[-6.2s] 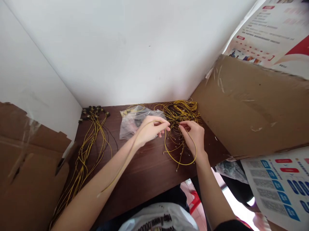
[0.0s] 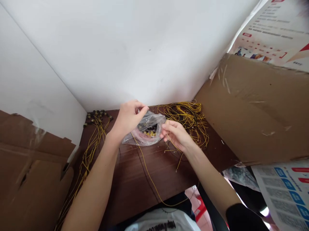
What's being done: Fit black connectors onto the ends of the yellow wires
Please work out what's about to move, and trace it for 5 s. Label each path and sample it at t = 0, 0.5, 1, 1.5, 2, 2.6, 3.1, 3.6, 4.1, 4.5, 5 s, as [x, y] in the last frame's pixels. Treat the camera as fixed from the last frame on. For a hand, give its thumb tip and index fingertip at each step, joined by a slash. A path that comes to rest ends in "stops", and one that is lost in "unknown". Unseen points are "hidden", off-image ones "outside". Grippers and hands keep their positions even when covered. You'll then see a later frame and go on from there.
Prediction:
left hand: [146, 109]/[148, 112] [150, 128]/[150, 129] [144, 129]/[143, 128] [148, 132]/[148, 130] [146, 130]/[145, 127] [145, 130]/[142, 124] [147, 131]/[147, 128] [143, 130]/[143, 128] [147, 132]/[147, 130] [148, 132]/[147, 132] [148, 132]/[147, 133]
right hand: [162, 127]/[168, 132] [147, 134]/[150, 132] [147, 137]/[145, 135] [147, 135]/[146, 135] [148, 133]/[147, 135] [146, 136]/[146, 137] [149, 134]/[148, 135] [149, 132]/[149, 134] [149, 134]/[148, 135] stops

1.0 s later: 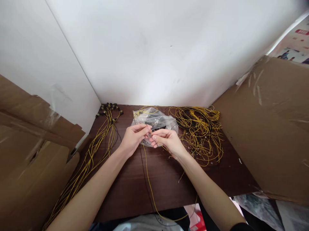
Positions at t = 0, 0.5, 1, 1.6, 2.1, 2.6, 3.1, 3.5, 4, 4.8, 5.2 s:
left hand: [151, 128]/[151, 127] [155, 132]/[155, 131] [153, 130]/[153, 127] [152, 129]/[150, 123] [154, 131]/[155, 128] [151, 129]/[151, 127] [154, 132]/[154, 130] [155, 133]/[155, 132] [155, 132]/[154, 133] stops

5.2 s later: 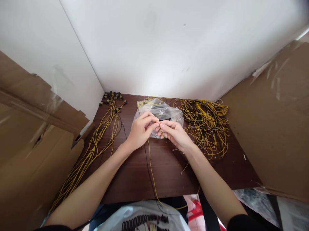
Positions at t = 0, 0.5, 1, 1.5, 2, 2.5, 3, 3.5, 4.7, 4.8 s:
yellow and black wire pair: [154, 180] [153, 180] [155, 191] [155, 195] [155, 190] [156, 188] [155, 189] [154, 196] [155, 183] [155, 183]
left hand: [158, 124]/[160, 126] [158, 124]/[159, 127] [122, 120]/[128, 118] [109, 139]/[110, 132] [110, 118]/[110, 116] [118, 93]/[116, 92] [122, 107]/[121, 101] [99, 154]/[96, 138] [124, 139]/[131, 133] [145, 133]/[151, 128]
right hand: [161, 125]/[157, 128] [159, 128]/[157, 129] [160, 129]/[159, 129] [159, 130]/[157, 130] [160, 129]/[158, 129] [159, 131]/[158, 132] [157, 133]/[156, 134] [118, 141]/[121, 140] [159, 127]/[158, 128] [160, 127]/[159, 128]

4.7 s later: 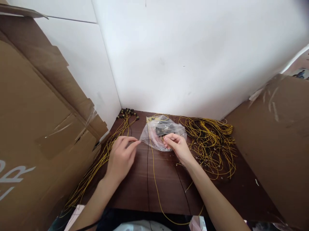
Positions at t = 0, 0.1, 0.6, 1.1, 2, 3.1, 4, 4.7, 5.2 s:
left hand: [135, 146]/[140, 142] [152, 143]/[157, 139] [167, 138]/[168, 138] [166, 140]/[166, 140] [167, 140]/[166, 139] [158, 135]/[164, 136] [156, 137]/[158, 134] [156, 138]/[157, 137] [158, 137]/[160, 137]
right hand: [164, 138]/[164, 140] [165, 139]/[164, 140] [168, 140]/[167, 140] [166, 142]/[165, 142] [169, 136]/[166, 137] [171, 134]/[170, 135] [166, 138]/[165, 140] stops

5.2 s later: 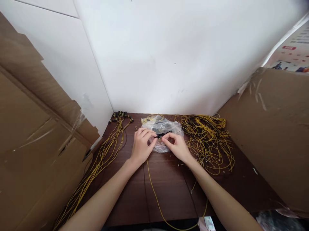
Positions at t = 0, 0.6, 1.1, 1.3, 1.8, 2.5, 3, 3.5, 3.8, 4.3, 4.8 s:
yellow and black wire pair: [155, 195] [155, 190] [154, 190] [154, 191] [154, 191] [159, 203] stops

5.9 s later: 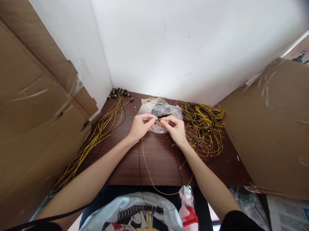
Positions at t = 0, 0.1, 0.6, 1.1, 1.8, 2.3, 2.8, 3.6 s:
small black connector: [157, 119] [155, 119] [150, 120] hidden hidden hidden hidden hidden
left hand: [157, 120]/[158, 120] [156, 118]/[157, 118] [151, 115]/[150, 118] [158, 122]/[159, 121] [159, 122]/[160, 123] [160, 123]/[161, 121] [159, 124]/[160, 122] [157, 121]/[157, 120]

